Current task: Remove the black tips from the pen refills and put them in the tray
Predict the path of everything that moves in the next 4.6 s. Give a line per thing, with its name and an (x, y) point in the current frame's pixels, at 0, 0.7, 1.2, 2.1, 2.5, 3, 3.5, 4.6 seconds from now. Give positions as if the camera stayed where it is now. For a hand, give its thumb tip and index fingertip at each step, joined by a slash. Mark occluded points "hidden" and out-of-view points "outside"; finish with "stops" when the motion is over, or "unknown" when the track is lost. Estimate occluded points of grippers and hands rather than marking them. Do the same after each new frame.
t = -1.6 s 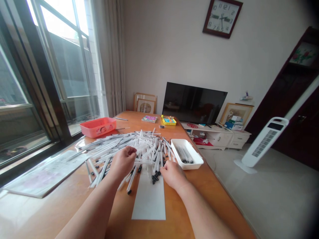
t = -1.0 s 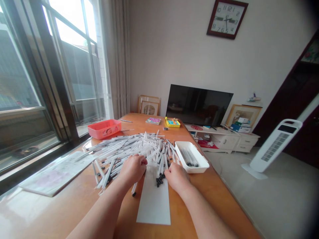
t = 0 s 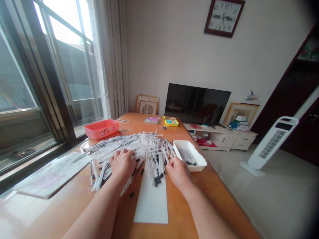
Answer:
translucent white pen barrel: hidden hidden hidden (135, 152) (134, 151) (138, 154) (145, 156) (145, 156)
left hand: (134, 158)/(135, 156) (140, 164)/(140, 166) (139, 165)/(139, 168) (139, 152)/(139, 150) (134, 146)/(132, 149) (137, 147)/(135, 150) (142, 148)/(145, 149) (148, 152)/(150, 153)
right hand: (170, 165)/(171, 168) (170, 165)/(171, 168) (170, 165)/(170, 168) (164, 167)/(165, 170) (156, 176)/(157, 178) (156, 174)/(157, 178) (157, 171)/(157, 174) (164, 184)/(162, 183)

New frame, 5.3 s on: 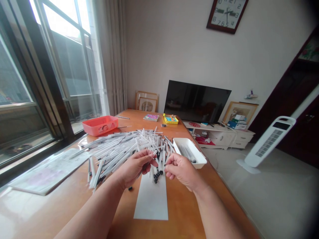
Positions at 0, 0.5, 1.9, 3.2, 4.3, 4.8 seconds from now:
translucent white pen barrel: (151, 158) (155, 164) (157, 167) (158, 166) (161, 164) (161, 163)
left hand: (155, 154)/(156, 159) (161, 164)/(161, 169) stops
right hand: (166, 168)/(167, 166) (167, 161)/(168, 160) (164, 163)/(167, 167) (164, 158)/(169, 169) (168, 155)/(171, 166) (168, 154)/(170, 166)

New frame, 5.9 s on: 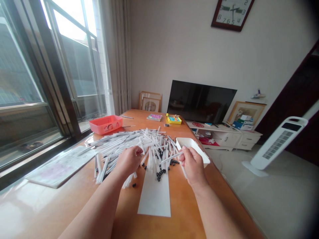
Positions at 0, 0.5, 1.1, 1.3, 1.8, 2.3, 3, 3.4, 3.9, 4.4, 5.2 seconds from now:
translucent white pen barrel: (172, 157) (175, 155) (174, 156) (173, 155) (173, 156) (172, 156) (166, 152) (158, 154) stops
left hand: (140, 156)/(143, 154) (131, 155)/(135, 152) (128, 149)/(131, 144) (132, 152)/(133, 149) (129, 159)/(132, 160) (135, 157)/(138, 154) (153, 153)/(154, 153) (149, 147)/(149, 146) (151, 149)/(151, 146) stops
right hand: (185, 147)/(181, 155) (188, 145)/(184, 152) (187, 146)/(183, 153) (187, 146)/(183, 154) (185, 146)/(181, 153) (185, 146)/(181, 154) (182, 147)/(177, 149) (166, 157)/(166, 158) (160, 163)/(158, 161) (162, 161)/(159, 160) (162, 159)/(160, 159)

